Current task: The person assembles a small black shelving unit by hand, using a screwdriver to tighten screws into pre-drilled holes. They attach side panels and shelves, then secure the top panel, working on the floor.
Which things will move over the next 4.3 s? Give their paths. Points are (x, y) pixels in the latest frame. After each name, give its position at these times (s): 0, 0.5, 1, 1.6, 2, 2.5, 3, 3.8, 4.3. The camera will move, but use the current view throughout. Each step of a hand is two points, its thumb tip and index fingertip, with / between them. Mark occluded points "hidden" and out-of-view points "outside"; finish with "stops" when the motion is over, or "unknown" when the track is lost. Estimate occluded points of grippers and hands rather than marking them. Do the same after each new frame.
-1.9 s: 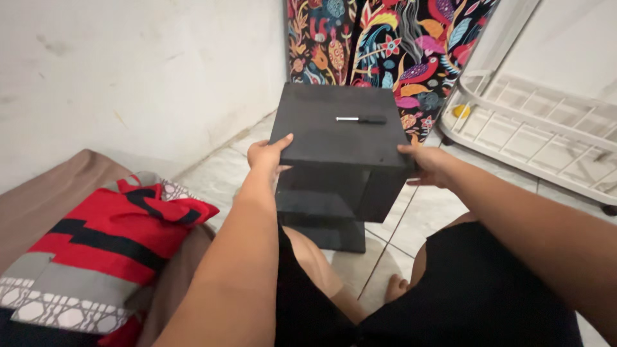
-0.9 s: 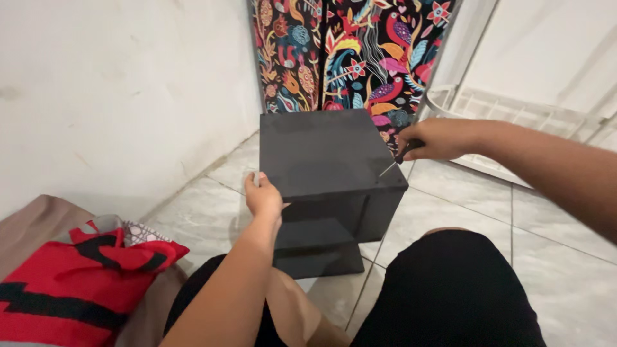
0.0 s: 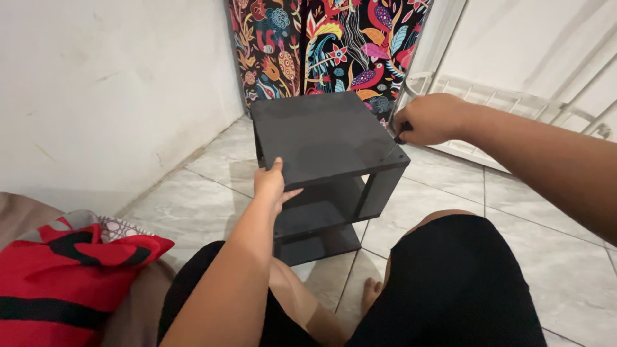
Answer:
small black shelving unit: (322, 177) (323, 160) (348, 175) (372, 172) (397, 176) (420, 198) (428, 219) (430, 223) (433, 214)
black-handled screwdriver: (399, 139) (374, 115) (344, 124) (422, 97) (467, 107) (520, 166) (525, 211) (523, 225) (500, 198)
left hand: (279, 157)/(285, 163) (325, 156)/(310, 156) (364, 171)/(357, 161) (368, 196)/(339, 196) (402, 192)/(388, 196) (426, 209)/(409, 215) (444, 226)/(425, 229) (439, 209)/(418, 228) (453, 222)/(428, 226)
right hand: (406, 137)/(403, 135) (353, 131)/(357, 117) (327, 155)/(336, 141) (408, 123)/(417, 114) (455, 126)/(460, 117) (501, 179)/(512, 179) (509, 220)/(516, 221) (508, 234)/(513, 238) (511, 222)/(520, 227)

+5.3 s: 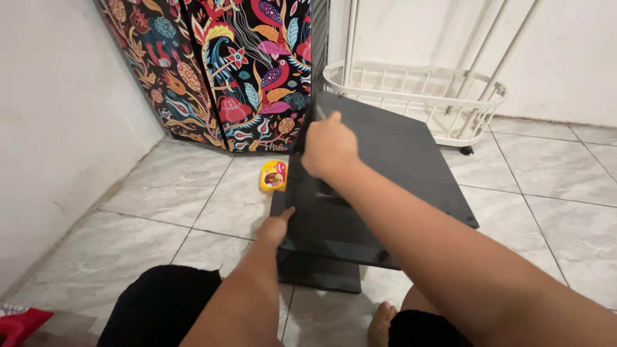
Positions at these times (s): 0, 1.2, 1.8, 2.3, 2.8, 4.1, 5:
small black shelving unit: (366, 198) (338, 202) (339, 204) (340, 205) (328, 200) stops
black-handled screwdriver: (326, 123) (423, 172) (420, 174) (418, 176) (387, 179) (395, 182) (388, 180)
left hand: (292, 210)/(287, 216) (292, 159)/(284, 174) (300, 164)/(277, 181) (300, 163)/(275, 180) (291, 154)/(261, 154) (393, 191)/(388, 185) (390, 194)/(392, 187)
right hand: (313, 155)/(324, 142) (429, 177)/(438, 170) (414, 179)/(437, 174) (415, 180)/(437, 171) (386, 189)/(398, 174) (413, 115)/(401, 154) (388, 104)/(399, 148)

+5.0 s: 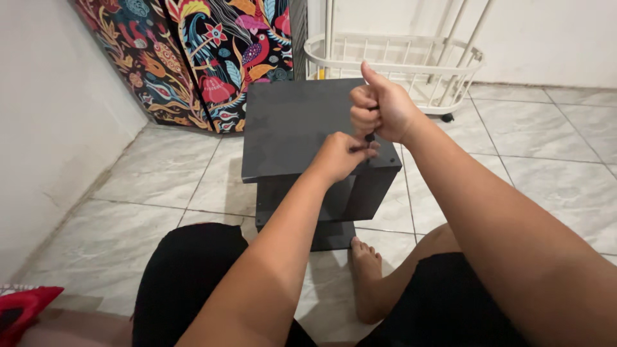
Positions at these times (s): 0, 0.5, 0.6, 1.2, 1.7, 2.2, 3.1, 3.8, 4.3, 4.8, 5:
black-handled screwdriver: (370, 136) (370, 139) (372, 136) (378, 135) (380, 138) (384, 132) stops
right hand: (366, 62)/(378, 104) (371, 65)/(382, 109) (365, 68)/(372, 104) (369, 106)/(407, 124) (381, 130)/(392, 122) (378, 117)/(418, 117) (385, 120)/(393, 111) (388, 119)/(386, 114) (372, 120)/(390, 119) (388, 127)/(383, 123) (382, 129)/(390, 119)

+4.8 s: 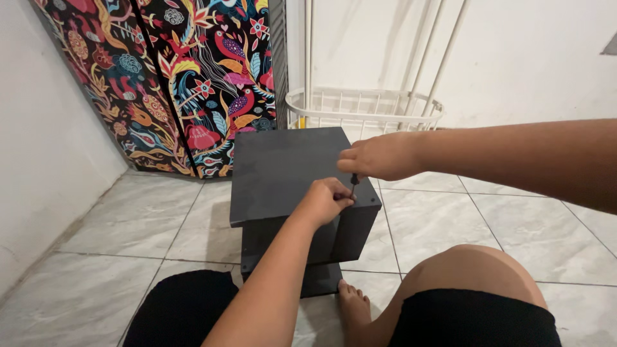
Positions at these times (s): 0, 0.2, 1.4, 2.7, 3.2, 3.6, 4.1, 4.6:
left hand: (352, 204)/(352, 196) (351, 203)/(351, 195) (358, 203)/(353, 195) (355, 203)/(348, 193) (355, 192)/(354, 186) stops
right hand: (363, 176)/(358, 173) (357, 178)/(364, 169) (360, 184)/(355, 177) (375, 116)/(366, 153) (363, 128)/(359, 154) (374, 112)/(371, 150) (352, 125)/(356, 147) (387, 128)/(376, 160)

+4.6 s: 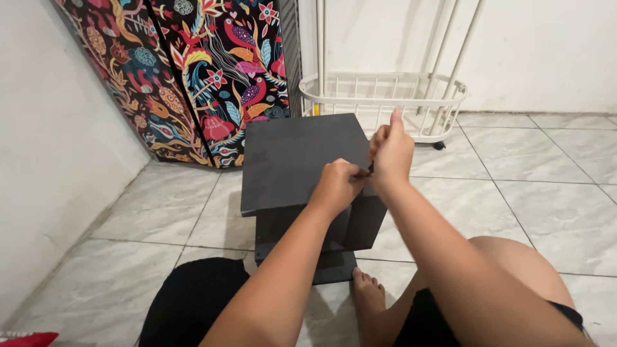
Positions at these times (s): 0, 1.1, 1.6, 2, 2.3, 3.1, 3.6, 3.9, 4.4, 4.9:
black-handled screwdriver: (372, 166) (366, 156) (365, 154) (368, 158) (370, 162) stops
right hand: (401, 113)/(389, 147) (373, 89)/(368, 128) (370, 90)/(374, 128) (374, 103)/(371, 133) (383, 103)/(379, 140) (384, 95)/(389, 134) (385, 108)/(378, 147) (380, 97)/(389, 135) (362, 141)/(397, 154) (368, 148)/(391, 140)

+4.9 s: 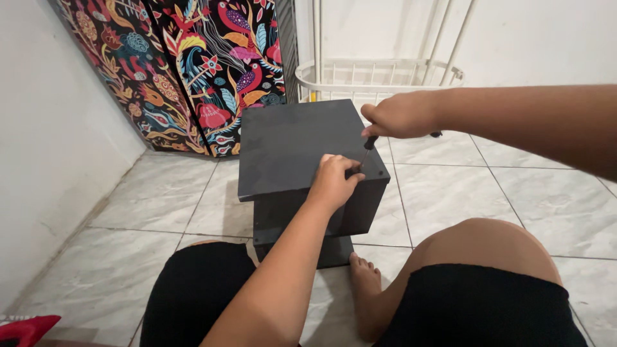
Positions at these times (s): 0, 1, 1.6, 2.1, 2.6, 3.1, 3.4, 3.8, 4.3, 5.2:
black-handled screwdriver: (369, 145) (363, 147) (367, 145) (373, 148) (365, 144) (367, 144) (362, 142) (370, 141) (402, 143) (395, 147)
left hand: (362, 177)/(359, 168) (367, 173)/(354, 175) (363, 172)/(357, 169) (362, 176)/(361, 168) (365, 172)/(356, 172) (360, 172)/(355, 169) (364, 172)/(357, 171) (362, 175)/(359, 167) (349, 190)/(358, 158) (341, 184)/(358, 159)
right hand: (364, 133)/(387, 125) (372, 138)/(361, 137) (379, 135)/(372, 136) (377, 141)/(380, 141) (370, 142)/(367, 142) (366, 144)/(372, 139) (371, 139)/(364, 140) (362, 134)/(369, 129) (407, 137)/(410, 132) (399, 142)/(399, 138)

